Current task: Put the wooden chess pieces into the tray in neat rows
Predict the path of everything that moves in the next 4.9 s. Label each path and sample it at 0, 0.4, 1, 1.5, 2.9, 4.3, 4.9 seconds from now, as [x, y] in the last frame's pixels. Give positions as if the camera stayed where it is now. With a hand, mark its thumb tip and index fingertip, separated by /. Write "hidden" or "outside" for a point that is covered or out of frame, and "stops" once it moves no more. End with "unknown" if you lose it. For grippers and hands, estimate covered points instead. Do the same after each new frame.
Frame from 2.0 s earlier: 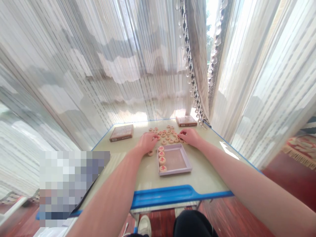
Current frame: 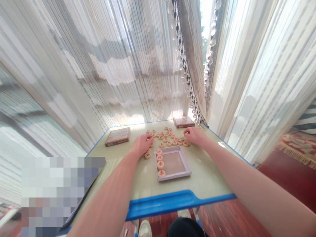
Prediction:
round wooden chess piece: hidden hidden hidden [180, 132] [171, 151] [161, 168] [159, 168]
left hand: [153, 138]/[153, 139] [155, 140]/[156, 138] [156, 142]/[155, 148] [154, 149]/[154, 153] [155, 148]/[155, 151] [154, 146]/[152, 149] [154, 146]/[152, 149]
right hand: [186, 134]/[184, 135] [175, 136]/[172, 135] [178, 135]/[177, 134] [180, 133]/[179, 132] [173, 151]/[170, 150] [165, 171]/[161, 168] [163, 170]/[159, 171]

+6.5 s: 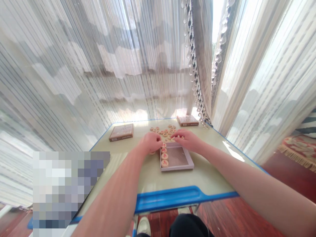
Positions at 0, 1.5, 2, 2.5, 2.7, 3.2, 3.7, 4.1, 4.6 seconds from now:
round wooden chess piece: hidden [173, 139] [174, 155] [172, 159] [170, 155] [170, 153] [169, 149] stops
left hand: [158, 144]/[156, 146] [151, 136]/[155, 137] [154, 139]/[158, 138] [156, 139]/[159, 138] [157, 139]/[160, 138] [158, 141]/[157, 145] [158, 141]/[157, 145] [159, 141]/[158, 145] [153, 139]/[157, 140]
right hand: [174, 139]/[169, 139] [174, 141]/[172, 138] [175, 155]/[171, 151] [176, 160]/[172, 158] [174, 155]/[172, 155] [170, 154]/[172, 154] [169, 149]/[170, 149] [169, 148]/[168, 148] [172, 140]/[168, 138]

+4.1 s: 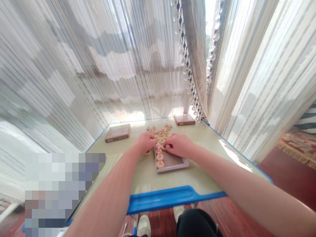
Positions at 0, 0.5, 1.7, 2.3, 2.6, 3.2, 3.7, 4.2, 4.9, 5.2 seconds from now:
round wooden chess piece: hidden hidden [150, 136] [162, 136] [163, 137] [165, 140] [163, 147] stops
left hand: [155, 141]/[154, 145] [149, 139]/[154, 140] [152, 137]/[151, 132] [164, 137]/[163, 132] [164, 138]/[164, 132] [153, 124]/[155, 129] [155, 128]/[155, 136] [155, 130]/[155, 138] [160, 145]/[160, 145] [160, 145]/[159, 145]
right hand: [165, 148]/[164, 148] [169, 140]/[165, 138] [169, 139]/[166, 135] [165, 141]/[162, 136] [166, 142]/[164, 137] [166, 144]/[165, 140] [164, 149]/[165, 146] stops

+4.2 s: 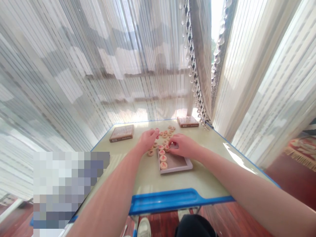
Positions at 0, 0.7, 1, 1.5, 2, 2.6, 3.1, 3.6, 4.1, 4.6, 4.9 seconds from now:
round wooden chess piece: hidden hidden hidden hidden hidden [156, 144] [166, 136] [169, 135] [168, 137] [168, 137] [169, 139]
left hand: [159, 130]/[158, 138] [163, 146]/[163, 146] [163, 146]/[162, 146] [163, 146]/[163, 146] [153, 141]/[157, 137] [153, 144]/[154, 136] [167, 139]/[165, 130] [168, 140]/[171, 133] [168, 141]/[168, 136] [169, 141]/[167, 139] [167, 138]/[167, 139]
right hand: [170, 149]/[169, 146] [170, 149]/[168, 147] [169, 149]/[168, 147] [169, 151]/[168, 142] [170, 151]/[168, 143] [170, 148]/[169, 139] [171, 141]/[167, 134] [171, 139]/[168, 137] [171, 140]/[169, 134] [170, 142]/[168, 139] [173, 143]/[171, 140]

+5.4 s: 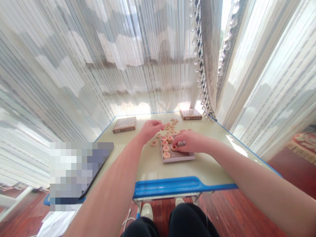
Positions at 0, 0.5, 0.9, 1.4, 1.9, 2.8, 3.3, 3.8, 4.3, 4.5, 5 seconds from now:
left hand: [164, 126]/[164, 129] [165, 127]/[164, 129] [166, 128]/[164, 131] [163, 128]/[163, 130] [154, 137]/[161, 133] [151, 128]/[157, 123] [161, 126]/[162, 126] [161, 124]/[165, 127] [162, 124]/[164, 127] [160, 127]/[162, 127] [159, 129]/[159, 131]
right hand: [177, 149]/[174, 150] [173, 147]/[172, 146] [174, 146]/[172, 146] [184, 127]/[179, 127] [193, 130]/[188, 129] [184, 129]/[184, 127] [190, 134]/[186, 128] [188, 132]/[180, 131] [185, 129]/[180, 130] [183, 129]/[180, 129] [180, 130]/[180, 131]

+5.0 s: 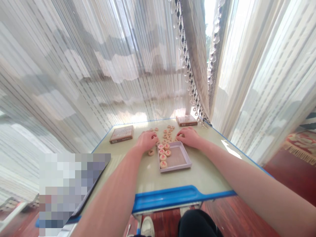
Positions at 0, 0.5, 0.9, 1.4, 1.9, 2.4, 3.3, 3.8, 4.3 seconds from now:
round wooden chess piece: hidden hidden hidden hidden hidden [186, 137] [188, 139] [188, 136] [170, 152]
right hand: [178, 138]/[178, 138] [178, 136]/[179, 137] [177, 138]/[177, 137] [178, 138]/[178, 138] [183, 134]/[179, 134] [188, 140]/[184, 137] [189, 141]/[189, 139] [187, 137]/[188, 137] [172, 155]/[169, 154]

